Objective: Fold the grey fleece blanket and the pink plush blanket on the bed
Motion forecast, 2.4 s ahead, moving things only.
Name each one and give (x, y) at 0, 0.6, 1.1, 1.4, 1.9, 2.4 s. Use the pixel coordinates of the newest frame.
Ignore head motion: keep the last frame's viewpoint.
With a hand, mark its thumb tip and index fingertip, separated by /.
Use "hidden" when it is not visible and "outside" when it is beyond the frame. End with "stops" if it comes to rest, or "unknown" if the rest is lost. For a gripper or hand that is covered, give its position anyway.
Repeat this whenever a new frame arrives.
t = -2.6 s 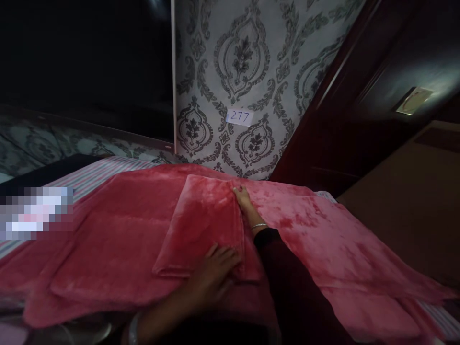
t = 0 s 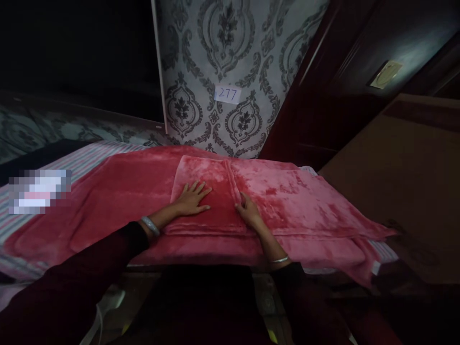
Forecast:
left hand: (208, 205)/(210, 189) (220, 165)/(219, 166) (228, 161)/(227, 163) (231, 164)/(231, 162) (209, 168)/(207, 162) (199, 168)/(193, 161)
right hand: (235, 206)/(237, 193) (233, 215)/(237, 199) (237, 216)/(233, 206) (247, 215)/(238, 208) (217, 168)/(219, 160) (223, 174)/(227, 168)

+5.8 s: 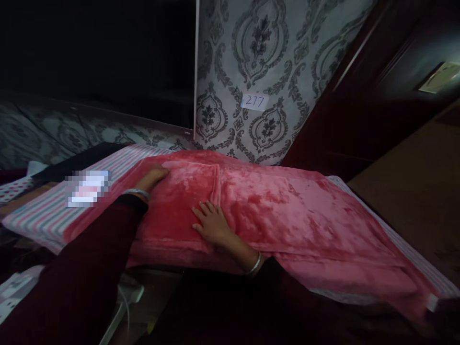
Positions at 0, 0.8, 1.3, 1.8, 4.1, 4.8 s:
pink plush blanket: (248, 211) (246, 211) (246, 207) (239, 200) (219, 195) (221, 197)
right hand: (191, 225)/(191, 208) (208, 198)/(204, 187) (197, 202)/(206, 189) (202, 181)/(206, 173) (392, 247)/(397, 246) (387, 251)/(401, 253)

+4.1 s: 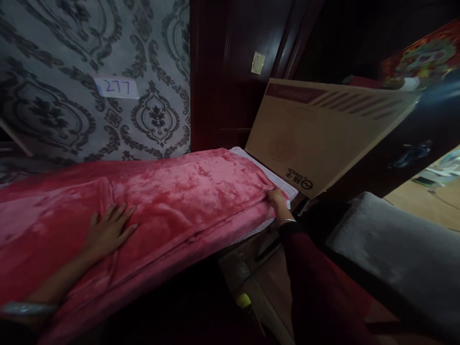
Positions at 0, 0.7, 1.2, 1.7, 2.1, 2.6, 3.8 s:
pink plush blanket: (126, 218) (131, 219) (147, 216) (162, 190) (191, 200) (193, 202) (115, 222)
left hand: (131, 222)/(132, 207) (181, 227)/(187, 209) (196, 186)/(198, 178) (220, 161)/(216, 159) (224, 152)/(224, 151) (221, 156)/(220, 154) (181, 173)/(183, 179)
right hand: (268, 189)/(271, 187) (267, 193)/(274, 190) (268, 190)/(275, 187) (267, 190)/(274, 188) (274, 188)/(278, 184) (271, 191)/(275, 189) (217, 183)/(212, 170)

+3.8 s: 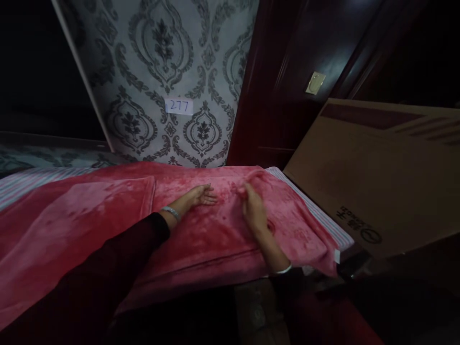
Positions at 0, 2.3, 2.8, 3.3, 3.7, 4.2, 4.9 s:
pink plush blanket: (151, 218) (145, 232) (143, 232) (137, 224) (137, 227) stops
right hand: (247, 203)/(244, 188) (183, 269)/(166, 252) (179, 246)/(182, 225) (191, 242)/(187, 228) (217, 218)/(217, 205) (220, 216)/(217, 205) (210, 194)/(210, 187)

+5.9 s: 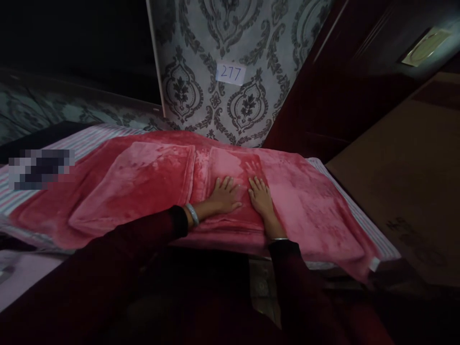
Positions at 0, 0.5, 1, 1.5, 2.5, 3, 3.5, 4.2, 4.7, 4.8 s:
left hand: (241, 204)/(238, 186) (231, 200)/(228, 187) (232, 234)/(228, 208) (183, 215)/(179, 209) (186, 190)/(185, 176) (226, 185)/(227, 170) (229, 173)/(227, 166) (223, 159)/(213, 151) (241, 195)/(239, 178) (238, 195)/(235, 177)
right hand: (250, 191)/(248, 180) (252, 189)/(250, 179) (246, 203)/(246, 192) (246, 203)/(246, 193) (246, 184)/(247, 174) (238, 174)/(241, 167) (243, 167)/(241, 161) (240, 163)/(242, 158) (245, 179)/(245, 171) (245, 180)/(245, 172)

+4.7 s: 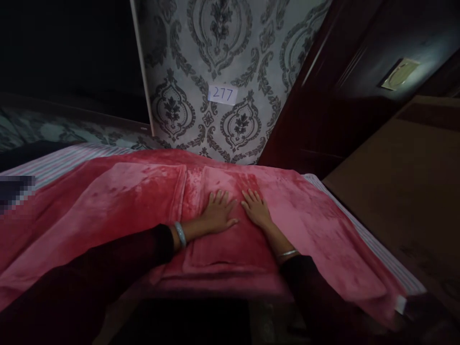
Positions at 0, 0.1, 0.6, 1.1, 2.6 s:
left hand: (239, 222)/(237, 200) (236, 222)/(233, 200) (222, 216)/(215, 198) (231, 276)/(226, 237) (129, 221)/(130, 200)
right hand: (243, 201)/(243, 192) (244, 203)/(243, 193) (247, 210)/(247, 200) (245, 236)/(244, 220) (154, 210)/(163, 193)

